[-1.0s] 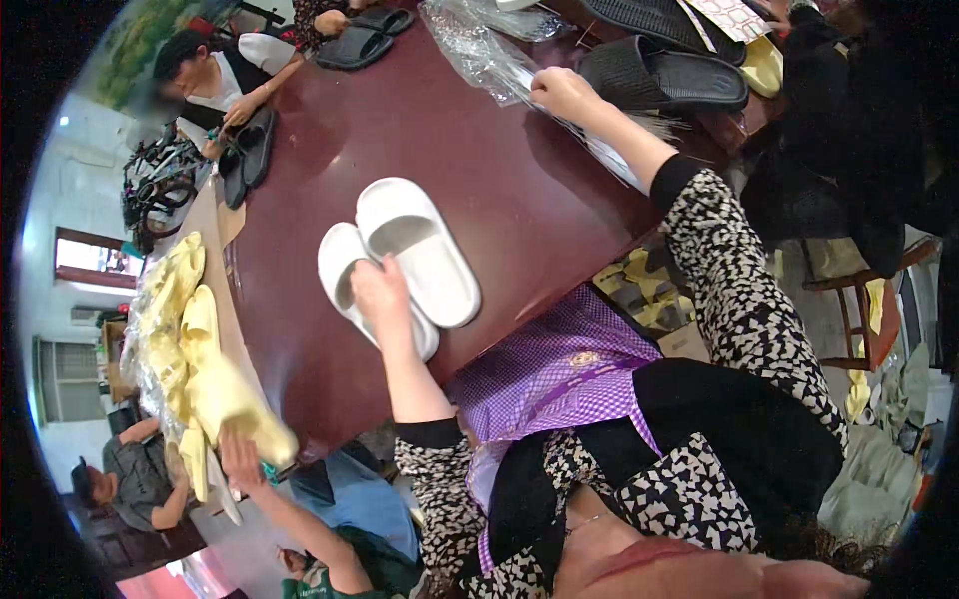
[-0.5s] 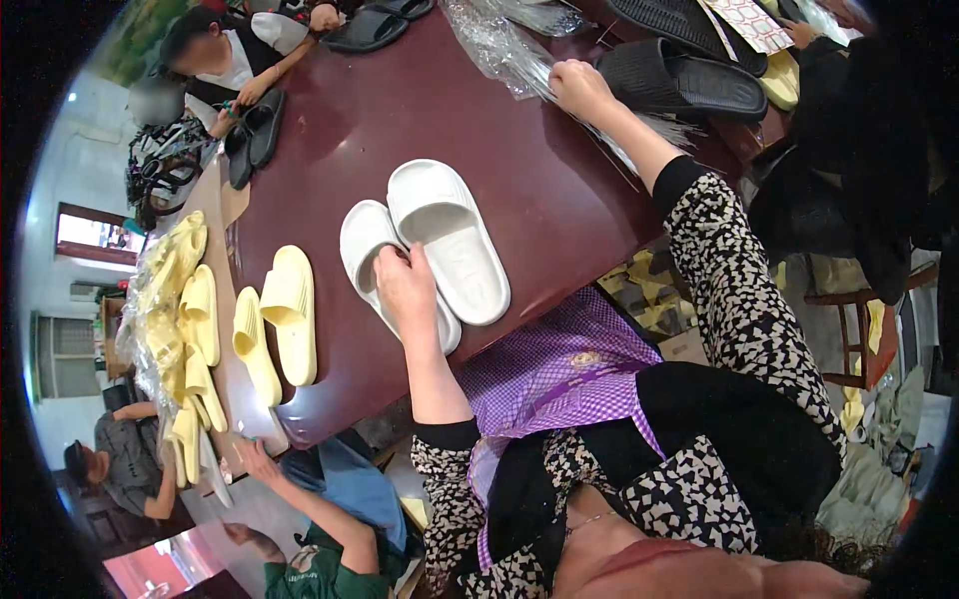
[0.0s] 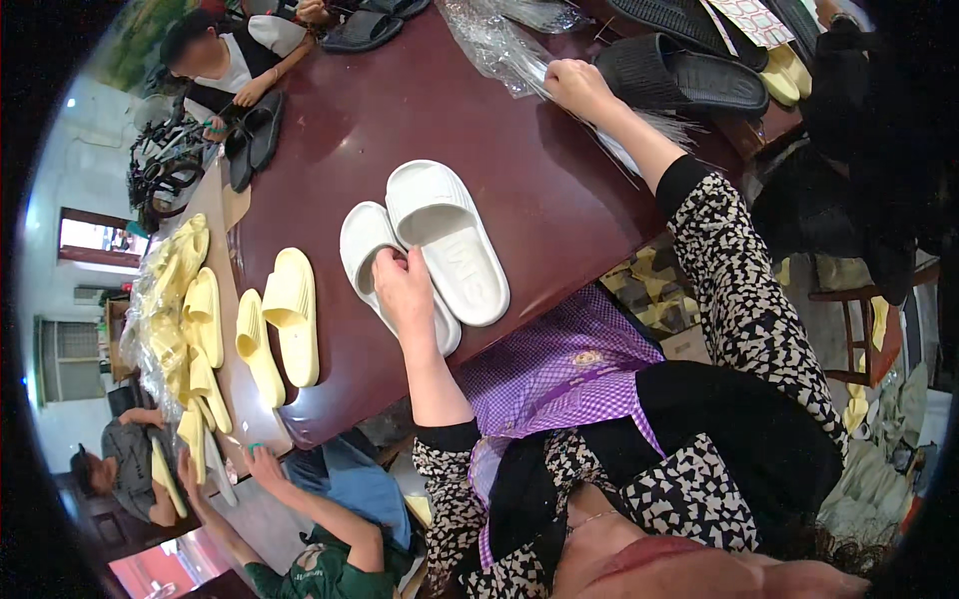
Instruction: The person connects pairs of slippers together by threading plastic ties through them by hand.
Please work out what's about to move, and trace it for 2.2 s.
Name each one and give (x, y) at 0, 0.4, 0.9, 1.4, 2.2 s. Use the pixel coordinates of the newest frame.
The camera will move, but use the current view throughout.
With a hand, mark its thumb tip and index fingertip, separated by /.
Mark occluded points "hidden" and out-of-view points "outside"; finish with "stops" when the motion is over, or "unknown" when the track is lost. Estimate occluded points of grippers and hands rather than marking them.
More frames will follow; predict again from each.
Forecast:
thin clear plastic tie: hidden hidden hidden (448, 110) (364, 259)
left hand: (413, 249)/(399, 256) (449, 222)/(439, 214) (537, 151)/(534, 143) (399, 149)/(398, 150) (435, 323)/(433, 320)
right hand: (550, 79)/(554, 79) (553, 113)/(555, 110) (547, 141)/(546, 136) (558, 106)/(559, 103) (475, 267)/(461, 257)

